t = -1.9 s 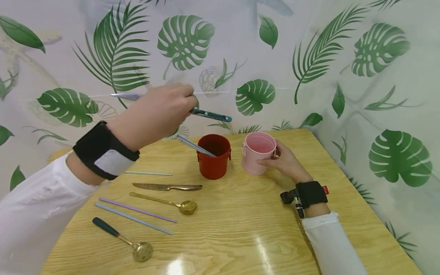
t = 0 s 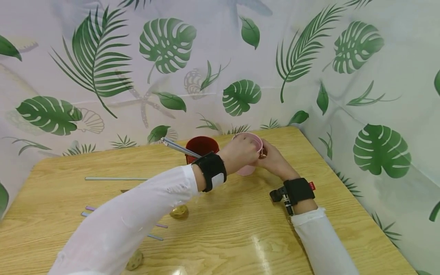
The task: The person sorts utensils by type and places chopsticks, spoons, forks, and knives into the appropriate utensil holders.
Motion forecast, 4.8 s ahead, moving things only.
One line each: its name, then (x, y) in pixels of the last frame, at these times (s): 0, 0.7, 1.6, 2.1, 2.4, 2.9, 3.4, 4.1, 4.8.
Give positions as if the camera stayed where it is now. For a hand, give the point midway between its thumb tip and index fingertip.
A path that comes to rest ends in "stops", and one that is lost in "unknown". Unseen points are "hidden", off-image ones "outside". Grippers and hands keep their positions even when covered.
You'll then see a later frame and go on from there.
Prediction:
copper table knife: (125, 191) (125, 191) (125, 191) (125, 191) (125, 191) (161, 190) stops
left hand: (253, 153) (251, 155) (188, 130) (170, 158) (176, 175) (176, 189) stops

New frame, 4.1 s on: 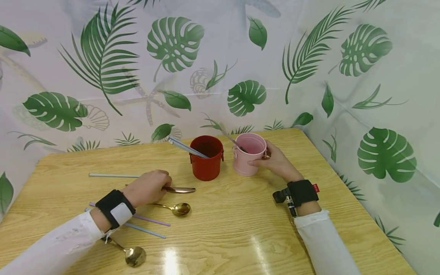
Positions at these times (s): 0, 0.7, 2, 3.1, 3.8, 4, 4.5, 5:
copper table knife: (165, 189) (166, 188) (167, 187) (199, 120) (223, 131) (225, 129) (238, 136) (238, 136)
left hand: (179, 186) (179, 186) (180, 186) (221, 127) (241, 140) (241, 139) (256, 149) (257, 152)

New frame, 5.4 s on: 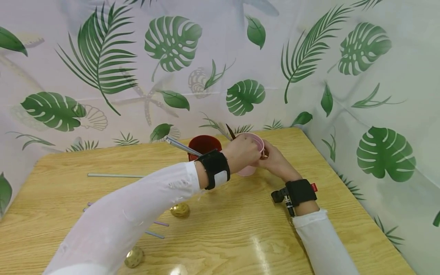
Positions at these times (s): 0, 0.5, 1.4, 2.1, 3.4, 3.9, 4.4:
copper table knife: (234, 138) (232, 136) (235, 130) stops
left hand: (255, 154) (253, 155) (245, 149) (230, 127) (119, 147) (129, 163) (139, 171)
right hand: (256, 149) (256, 149) (254, 150) (253, 149) (244, 132) (222, 142) (217, 147)

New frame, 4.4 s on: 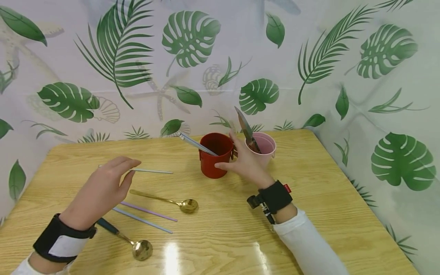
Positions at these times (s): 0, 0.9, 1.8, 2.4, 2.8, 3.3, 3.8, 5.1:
all-gold spoon: (165, 200) (166, 200) (167, 198) (175, 174) (194, 144) (206, 136) (206, 144) (199, 153)
left hand: (152, 167) (178, 195) (179, 195) (192, 175) (209, 147) (219, 139) (222, 147) (220, 152)

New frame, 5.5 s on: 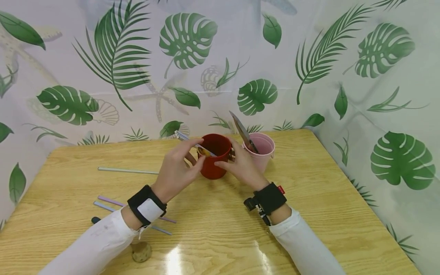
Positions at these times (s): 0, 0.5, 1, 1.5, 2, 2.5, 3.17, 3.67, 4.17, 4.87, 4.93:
pale green chopstick: (135, 171) (135, 171) (135, 171) (135, 171) (135, 171) (134, 172) (139, 165) (142, 143) (150, 104) (169, 106) (170, 106)
left hand: (212, 149) (182, 140) (136, 135) (144, 157) (153, 166) (152, 171) (155, 163) (159, 142) (167, 108) (186, 113) (187, 115)

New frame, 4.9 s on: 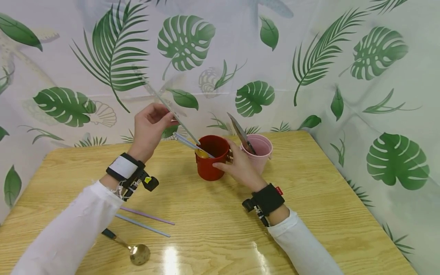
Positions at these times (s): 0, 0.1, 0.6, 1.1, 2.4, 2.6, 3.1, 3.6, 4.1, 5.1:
pale green chopstick: (167, 107) (168, 107) (172, 118) (172, 118) (192, 142) stops
purple chopstick: (135, 212) (135, 212) (135, 212) (135, 212) (135, 212) (135, 212) (135, 212) (135, 212) (135, 211) (141, 204)
left hand: (184, 114) (185, 116) (187, 124) (188, 125) (164, 135) (159, 151) (147, 181) (148, 202) (151, 207) (155, 199)

